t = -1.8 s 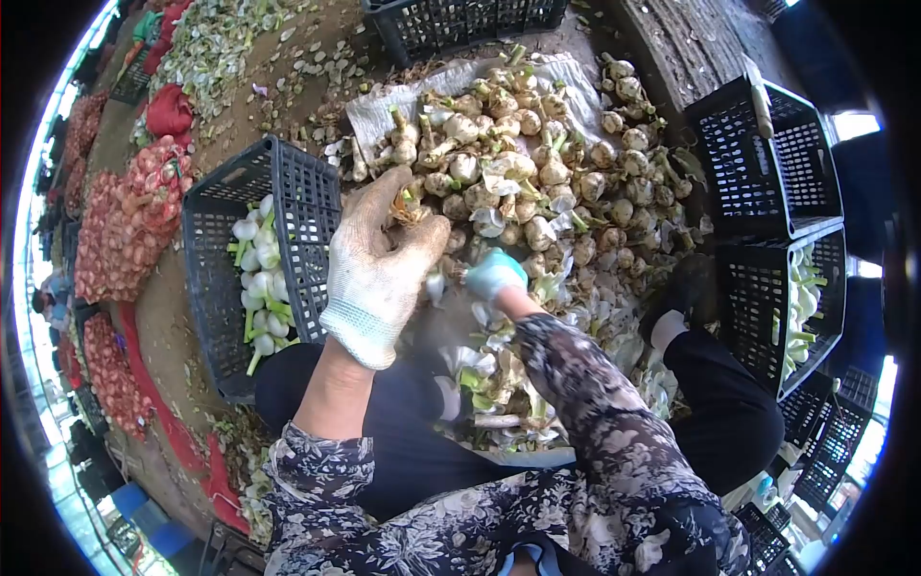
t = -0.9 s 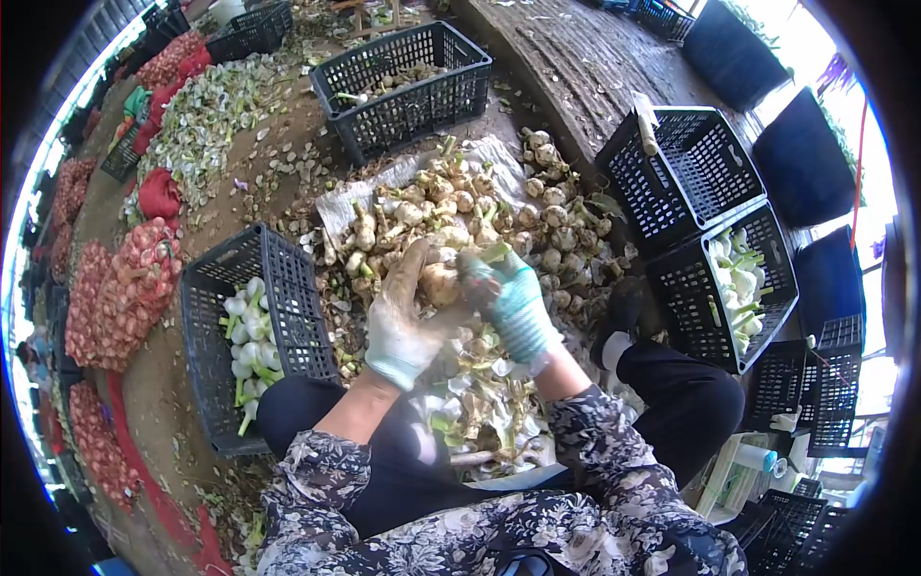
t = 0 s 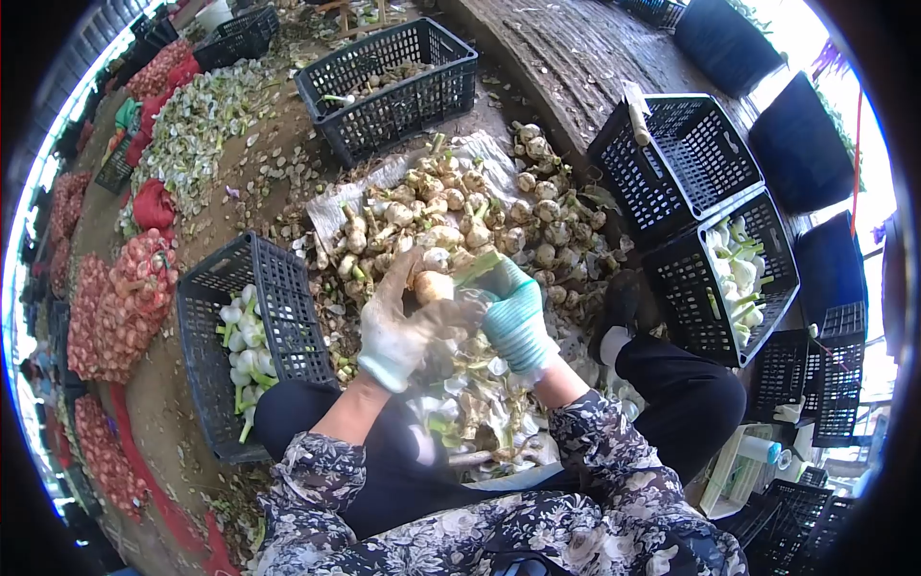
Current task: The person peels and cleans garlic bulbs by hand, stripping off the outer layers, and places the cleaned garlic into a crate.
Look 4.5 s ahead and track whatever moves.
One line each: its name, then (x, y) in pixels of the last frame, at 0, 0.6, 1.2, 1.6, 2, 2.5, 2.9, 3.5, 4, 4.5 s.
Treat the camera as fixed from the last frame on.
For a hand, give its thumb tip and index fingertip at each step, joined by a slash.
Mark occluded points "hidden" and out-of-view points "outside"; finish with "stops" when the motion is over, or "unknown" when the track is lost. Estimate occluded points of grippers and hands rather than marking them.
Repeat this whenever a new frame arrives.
garlic bulb with green stem: (435, 287) (438, 293) (446, 320) (452, 308) (451, 305) (448, 299) (454, 304) (428, 299) (407, 310) (554, 253)
left hand: (450, 300)/(421, 254) (440, 301)/(446, 265) (454, 348)/(464, 287) (463, 331)/(456, 277) (458, 326)/(457, 278) (459, 326)/(456, 272) (461, 324)/(456, 270) (433, 290)/(439, 260) (390, 281)/(423, 244) (420, 267)/(419, 244)
right hand: (467, 294)/(470, 266) (467, 310)/(470, 292) (511, 289)/(508, 275) (483, 296)/(479, 277) (479, 297)/(486, 292) (497, 321)/(488, 309) (477, 298)/(475, 284) (458, 322)/(452, 302) (481, 327)/(475, 324) (557, 263)/(551, 249)

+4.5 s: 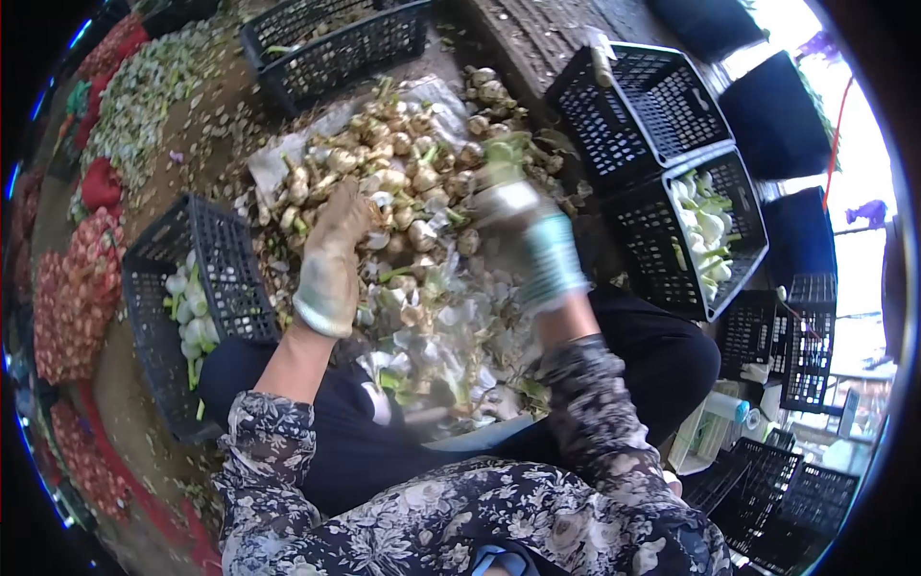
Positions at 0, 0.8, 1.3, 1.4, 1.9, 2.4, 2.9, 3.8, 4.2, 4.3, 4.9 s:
garlic bulb with green stem: hidden hidden (450, 215) (425, 223) (396, 220) (389, 224) (407, 233) (406, 252) (397, 238) (388, 245) (405, 253)
left hand: (349, 206)/(352, 182) (324, 211)/(335, 198) (434, 241)/(407, 199) (443, 250)/(416, 199) (426, 242)/(389, 183) (409, 244)/(371, 185) (427, 258)/(392, 178) (381, 231)/(405, 219) (409, 260)/(411, 211) (400, 272)/(409, 209) (423, 285)/(415, 223)
right hand: (507, 200)/(501, 186) (414, 303)/(402, 287) (467, 209)/(449, 198) (438, 228)/(427, 206) (441, 202)/(434, 183) (472, 208)/(472, 198) (438, 213)/(436, 210) (454, 257)/(443, 229) (459, 266)/(451, 244) (480, 232)/(478, 221) (448, 243)/(446, 214)

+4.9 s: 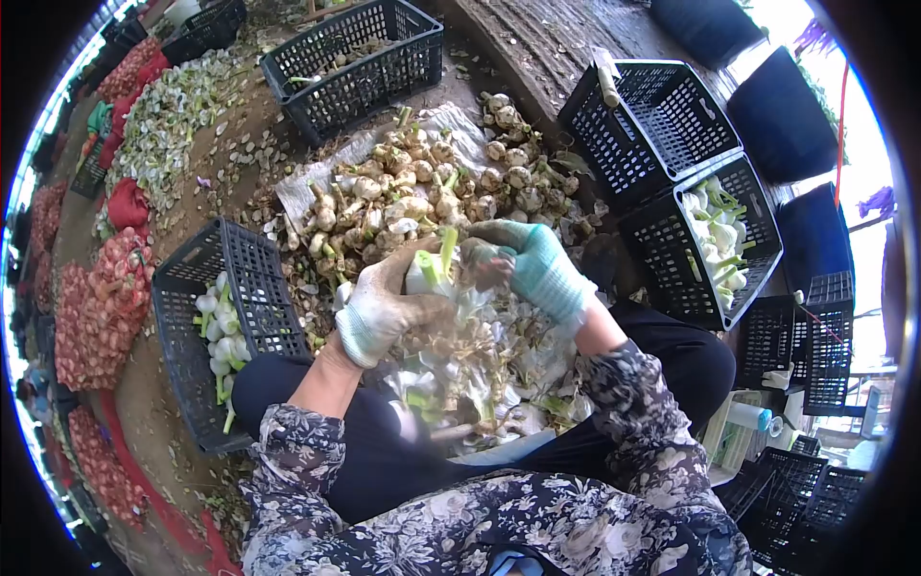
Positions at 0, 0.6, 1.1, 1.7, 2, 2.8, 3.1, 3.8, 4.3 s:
garlic bulb with green stem: (430, 274) (422, 266) (369, 266) (393, 281) (392, 275) (400, 269) (389, 278) (429, 263) (196, 376)
left hand: (447, 301)/(439, 246) (423, 300)/(437, 226) (349, 232)/(393, 207) (366, 236)/(388, 231) (367, 230)/(383, 230) (390, 245)/(393, 246) (345, 228)/(380, 241) (365, 221)/(394, 212) (342, 244)/(354, 242)
right hand: (470, 263)/(467, 237) (475, 309)/(472, 301) (473, 280)/(478, 240) (451, 269)/(451, 247) (413, 276)/(420, 256) (416, 282)/(427, 276) (450, 310)/(452, 301) (423, 277)/(428, 236) (426, 279)/(425, 265)

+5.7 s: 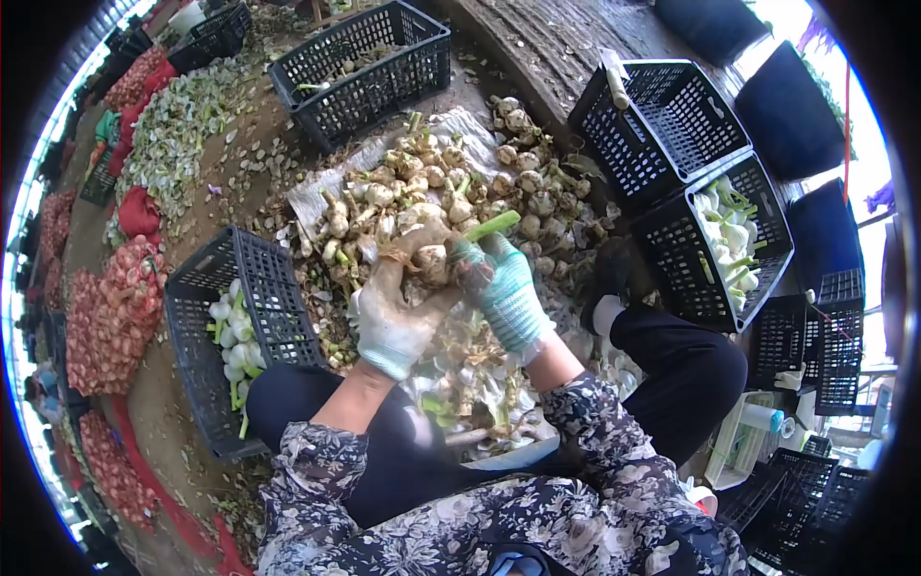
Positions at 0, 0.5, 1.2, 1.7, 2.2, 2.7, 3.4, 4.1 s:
garlic bulb with long green stem: (433, 262) (445, 267) (453, 277) (451, 286) (439, 272) (462, 296) (436, 296) (432, 295)
left hand: (456, 290)/(432, 238) (454, 295)/(437, 244) (429, 268)/(453, 259) (439, 296)/(454, 260) (457, 291)/(447, 242) (471, 325)/(470, 274) (451, 281)/(450, 248) (424, 267)/(441, 234)
right hand: (456, 243)/(458, 230) (474, 260)/(473, 255) (488, 252)/(477, 249) (520, 252)/(515, 247) (460, 287)/(467, 263) (490, 276)/(490, 265) (470, 317)/(473, 293) (429, 328)/(432, 260)

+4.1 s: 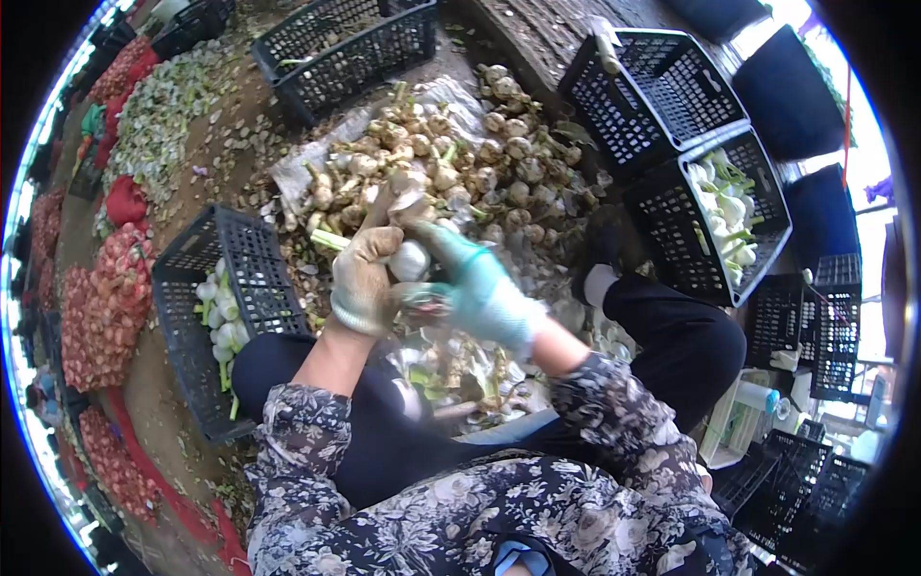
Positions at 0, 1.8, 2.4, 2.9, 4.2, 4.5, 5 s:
garlic bulb with green stem: hidden (492, 254) (397, 211) (412, 213) (418, 239) (425, 265) (437, 244)
left hand: (398, 229)/(417, 195) (410, 222)/(408, 210) (403, 225)/(394, 186) (438, 242)/(392, 175) (433, 245)/(415, 202) (434, 282)/(436, 221) (411, 249)/(435, 214)
right hand: (404, 294)/(406, 222) (491, 238)/(484, 244) (462, 209)/(457, 195) (442, 190)/(438, 180) (471, 226)/(458, 223) (498, 212)/(476, 205) (508, 220)/(483, 205)

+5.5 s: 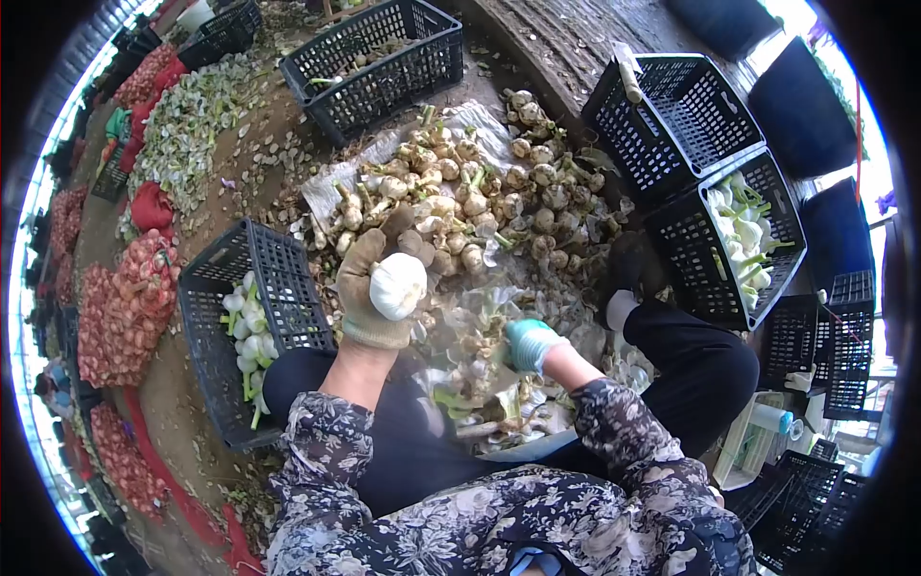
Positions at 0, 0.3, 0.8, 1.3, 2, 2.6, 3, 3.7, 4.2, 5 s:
garlic bulb with thick green stem: hidden hidden hidden (511, 246) (436, 237) (449, 259) (473, 259) (466, 281) (471, 279) (449, 271)
left hand: (374, 234)/(406, 214) (362, 230)/(374, 212) (397, 235)/(384, 210) (456, 248)/(455, 243) (468, 264)/(426, 207) (431, 247)/(448, 229) (456, 259)/(480, 239) (468, 315)/(476, 243) (471, 304)/(471, 246) (422, 242)/(437, 227)
right hand: (512, 353)/(509, 337) (459, 321)/(448, 291) (549, 246)/(559, 236) (544, 231)/(512, 232) (463, 226)/(468, 223) (485, 258)/(483, 234) (499, 260)/(496, 227) (539, 229)/(533, 229) (520, 223)/(504, 230) (480, 286)/(478, 271)

